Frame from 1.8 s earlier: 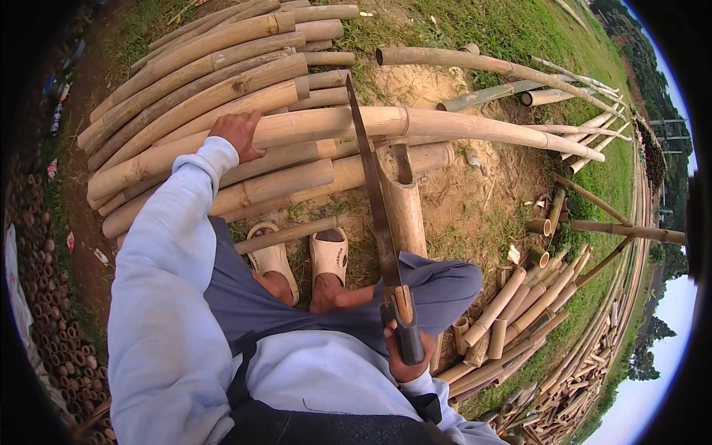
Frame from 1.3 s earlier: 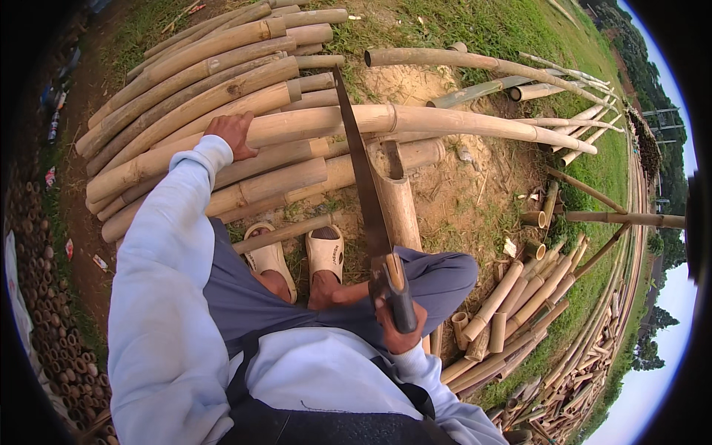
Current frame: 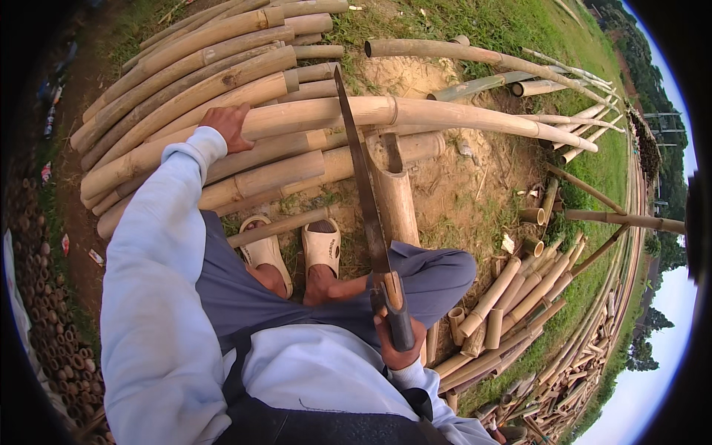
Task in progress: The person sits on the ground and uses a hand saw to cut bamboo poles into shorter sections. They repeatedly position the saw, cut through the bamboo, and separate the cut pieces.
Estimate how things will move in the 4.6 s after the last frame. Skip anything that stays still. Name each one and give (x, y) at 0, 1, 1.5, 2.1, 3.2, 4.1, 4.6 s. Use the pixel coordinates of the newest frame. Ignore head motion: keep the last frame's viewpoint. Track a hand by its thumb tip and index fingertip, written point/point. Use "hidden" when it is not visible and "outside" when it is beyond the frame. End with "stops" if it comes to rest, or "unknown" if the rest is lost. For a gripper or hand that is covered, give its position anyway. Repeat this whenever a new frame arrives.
left hand: (249, 141)/(242, 114) (257, 135)/(250, 108) (260, 138)/(253, 109) (256, 138)/(251, 108) (268, 144)/(250, 126) (264, 146)/(251, 153) (265, 141)/(250, 148)
right hand: (377, 309)/(379, 297) (360, 209)/(366, 215) (360, 175)/(366, 185) (359, 189)/(364, 193) (354, 214)/(356, 215) (345, 222)/(352, 223) (360, 277)/(364, 272)

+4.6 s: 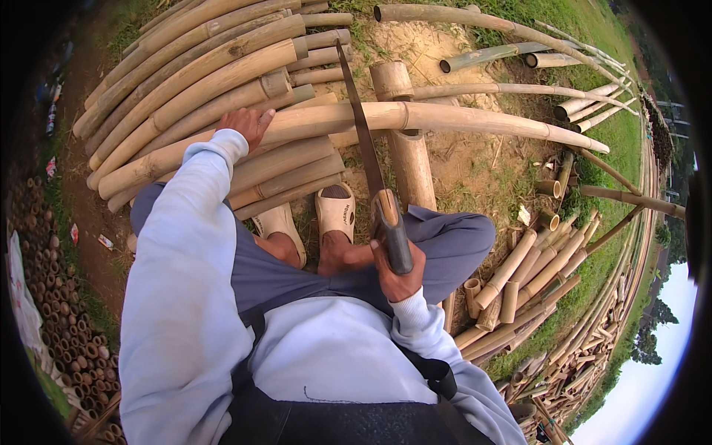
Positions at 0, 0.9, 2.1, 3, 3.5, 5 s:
right hand: (375, 242)/(379, 236) (384, 234)/(386, 231) (362, 191)/(367, 189) (388, 257)/(392, 249) (398, 305)/(403, 287) (364, 185)/(372, 187)

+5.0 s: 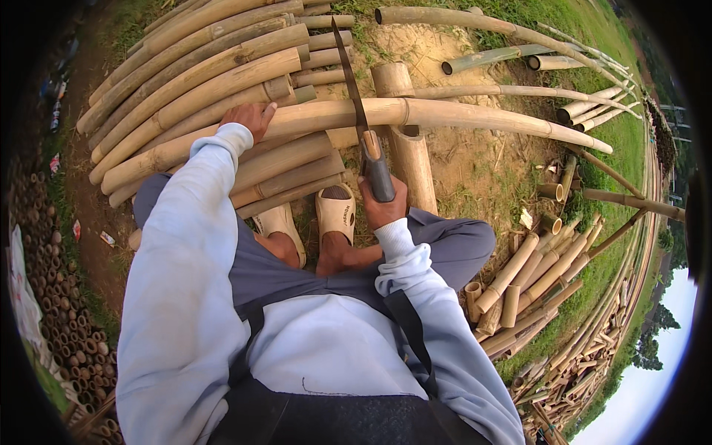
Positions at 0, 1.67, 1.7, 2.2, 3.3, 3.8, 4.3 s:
right hand: (360, 185)/(367, 187) (378, 233)/(384, 222) (373, 215)/(379, 206) (389, 262)/(393, 246) (394, 290)/(399, 272) (379, 249)/(385, 236) (364, 203)/(373, 201)

